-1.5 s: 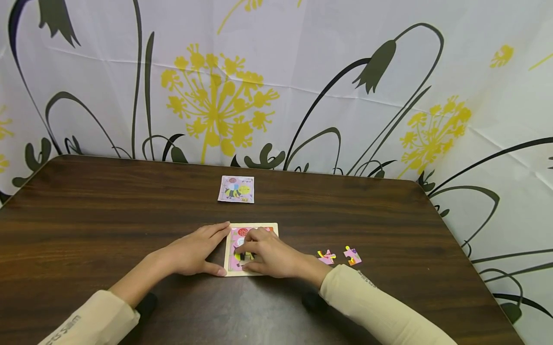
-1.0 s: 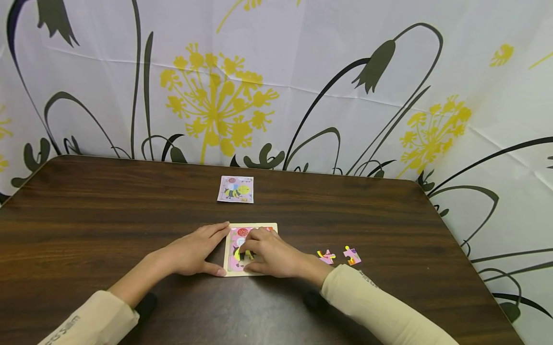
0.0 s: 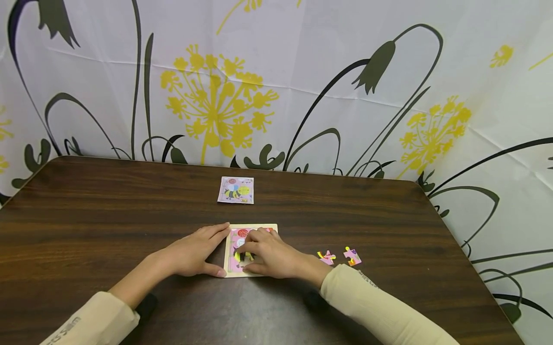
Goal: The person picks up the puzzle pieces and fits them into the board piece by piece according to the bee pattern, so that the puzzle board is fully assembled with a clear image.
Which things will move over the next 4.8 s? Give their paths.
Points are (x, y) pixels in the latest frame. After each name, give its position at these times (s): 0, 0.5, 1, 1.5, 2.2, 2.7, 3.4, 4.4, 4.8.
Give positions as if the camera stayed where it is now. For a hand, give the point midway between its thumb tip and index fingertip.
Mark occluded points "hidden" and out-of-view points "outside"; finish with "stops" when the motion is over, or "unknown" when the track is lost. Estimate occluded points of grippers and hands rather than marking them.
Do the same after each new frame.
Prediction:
pink edge puzzle piece with yellow stripe: (327, 258) (327, 258) (327, 258) (327, 258) (327, 258) (327, 258) (324, 259) (319, 255) (301, 252)
right hand: (230, 260) (231, 262) (231, 264) (244, 257) (302, 248) (315, 257) (316, 258) (313, 254) (295, 251)

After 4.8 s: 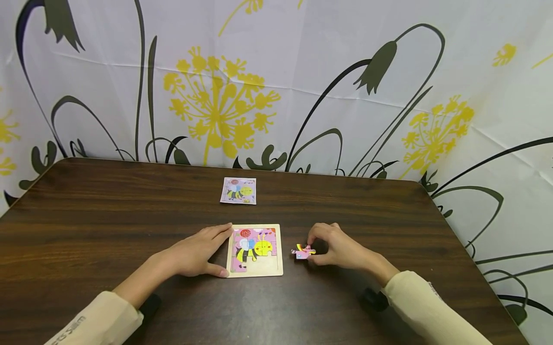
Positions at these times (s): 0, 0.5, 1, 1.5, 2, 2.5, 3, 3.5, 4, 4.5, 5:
pink edge puzzle piece with yellow stripe: (303, 252) (268, 259) (255, 263) stops
right hand: (298, 251) (263, 257) (252, 262) (250, 263) (245, 263) (245, 263) (245, 262) (245, 262) (248, 262) (268, 253) (308, 244)

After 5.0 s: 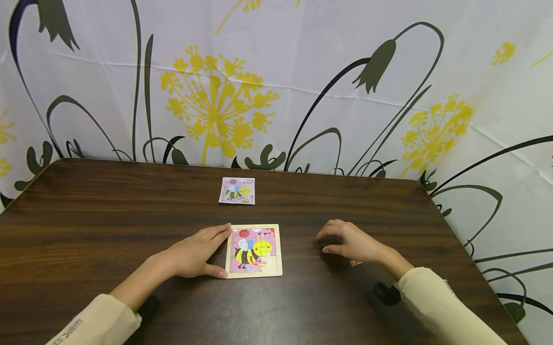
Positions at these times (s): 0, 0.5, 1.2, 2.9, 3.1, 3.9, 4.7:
pink corner puzzle piece with yellow and orange tabs: (355, 262) (355, 262) (355, 257) (272, 261) stops
right hand: (308, 244) (339, 252) (345, 258) (267, 261) (264, 261) stops

